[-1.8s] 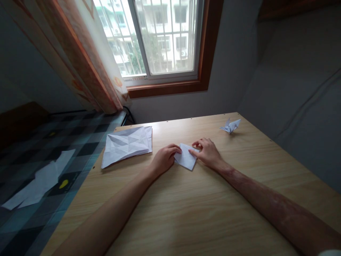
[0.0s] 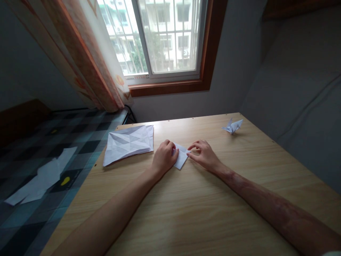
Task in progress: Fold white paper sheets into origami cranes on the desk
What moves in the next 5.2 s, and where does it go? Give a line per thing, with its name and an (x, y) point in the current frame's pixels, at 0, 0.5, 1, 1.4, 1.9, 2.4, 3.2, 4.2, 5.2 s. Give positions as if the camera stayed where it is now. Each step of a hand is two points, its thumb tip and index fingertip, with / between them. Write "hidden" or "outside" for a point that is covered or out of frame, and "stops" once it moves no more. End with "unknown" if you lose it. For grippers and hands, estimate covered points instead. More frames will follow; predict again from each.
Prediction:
left hand: (177, 149)/(175, 151) (176, 148)/(176, 151) (182, 153)/(184, 153) (178, 152)/(182, 150) (179, 151)/(181, 147) (178, 152)/(181, 145) (179, 152)/(177, 147) (182, 155)/(188, 147) (183, 156)/(188, 147)
right hand: (187, 154)/(188, 151) (187, 155)/(188, 151) (192, 151)/(189, 146) (188, 158)/(181, 154) (184, 170)/(179, 152) (181, 172)/(179, 151) (188, 176)/(181, 155) (191, 168)/(182, 156) (191, 168)/(183, 160)

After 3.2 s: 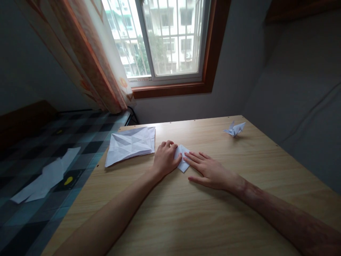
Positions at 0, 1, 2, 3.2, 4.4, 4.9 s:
partly folded white origami paper: (183, 159) (188, 158) (188, 158) (190, 153) stops
left hand: (180, 154)/(179, 149) (183, 157)/(190, 149) (184, 158)/(189, 149) (189, 163)/(188, 161) (185, 159)/(186, 158) (184, 161)/(193, 161)
right hand: (190, 179)/(182, 157) (192, 171)/(183, 158) (193, 170)/(185, 162) (195, 163)/(191, 160) (196, 160)/(193, 158) (197, 160)/(192, 163)

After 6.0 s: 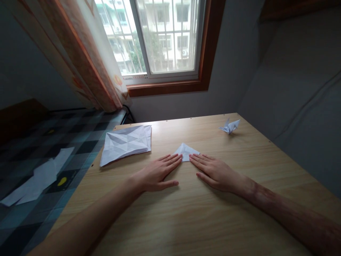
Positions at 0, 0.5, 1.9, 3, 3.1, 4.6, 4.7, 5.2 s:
partly folded white origami paper: (186, 153) (185, 153) (184, 156) (184, 155) (184, 155) (178, 155) (177, 155) (174, 154)
left hand: (178, 185)/(187, 160) (180, 167)/(182, 160) (178, 159)/(182, 159) (184, 162)/(181, 161) (183, 162)/(181, 162) (172, 156)/(171, 155) (170, 153)/(168, 153) (170, 149)/(169, 147)
right hand: (197, 174)/(187, 159) (199, 161)/(193, 162) (191, 160)/(186, 155) (191, 155)/(195, 158) (191, 156)/(195, 158) (188, 174)/(180, 166) (187, 175)/(181, 166) (186, 178)/(177, 166)

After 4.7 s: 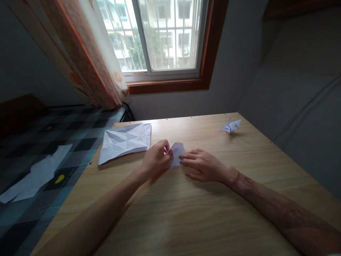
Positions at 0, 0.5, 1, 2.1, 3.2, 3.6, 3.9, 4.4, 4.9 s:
left hand: (170, 152)/(168, 152) (170, 148)/(168, 146) (164, 146)/(161, 147) (177, 150)/(176, 151) (172, 147)/(170, 145) (177, 156)/(172, 145) (173, 149)/(170, 147) (169, 143)/(166, 150) (171, 147)/(164, 152)
right hand: (187, 175)/(180, 165) (186, 178)/(177, 165) (186, 178)/(178, 168) (184, 182)/(174, 159) (189, 162)/(183, 161) (190, 162)/(183, 151) (188, 164)/(181, 150) (186, 167)/(177, 158) (187, 167)/(175, 159)

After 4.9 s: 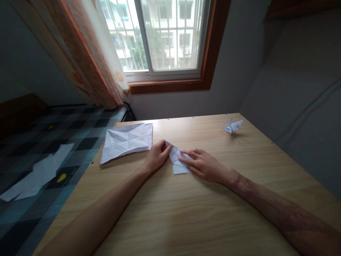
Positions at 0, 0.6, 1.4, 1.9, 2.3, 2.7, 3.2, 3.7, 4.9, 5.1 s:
partly folded white origami paper: (179, 160) (180, 162) (186, 162) (188, 160) (188, 161) (186, 153) (188, 154) (190, 155) (180, 155) (180, 155)
left hand: (173, 147)/(166, 152) (177, 152)/(171, 157) (179, 172)/(187, 155) (176, 158)/(179, 157) (175, 156)/(176, 156) (176, 151)/(175, 153) (179, 153)/(177, 151) (181, 160)/(183, 159) (179, 155)/(171, 143) (177, 154)/(172, 144)
right hand: (189, 167)/(177, 159) (188, 172)/(180, 166) (189, 171)/(186, 159) (192, 172)/(185, 156) (194, 174)/(186, 156) (196, 160)/(191, 148) (193, 154)/(192, 141) (194, 155)/(191, 145) (191, 157)/(192, 151) (191, 157)/(192, 151)

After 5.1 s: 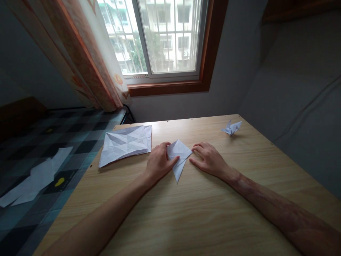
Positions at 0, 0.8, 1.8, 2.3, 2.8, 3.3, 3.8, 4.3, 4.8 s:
partly folded white origami paper: (180, 157) (183, 162) (186, 163) (185, 163) (185, 164) (185, 167) (185, 168) (185, 170) (186, 172)
left hand: (177, 157)/(171, 147) (174, 156)/(176, 154) (178, 160)/(182, 152) (178, 162)/(178, 154) (179, 163)/(180, 153) (179, 162)/(181, 149) (180, 161)/(183, 154) (183, 171)/(185, 163) (183, 167)/(179, 170)
right hand: (191, 159)/(191, 153) (191, 160)/(191, 153) (190, 159)/(191, 150) (191, 158)/(193, 152) (189, 160)/(187, 150) (189, 166)/(178, 158) (189, 177)/(178, 161) (187, 176)/(183, 170) (188, 163)/(185, 161)

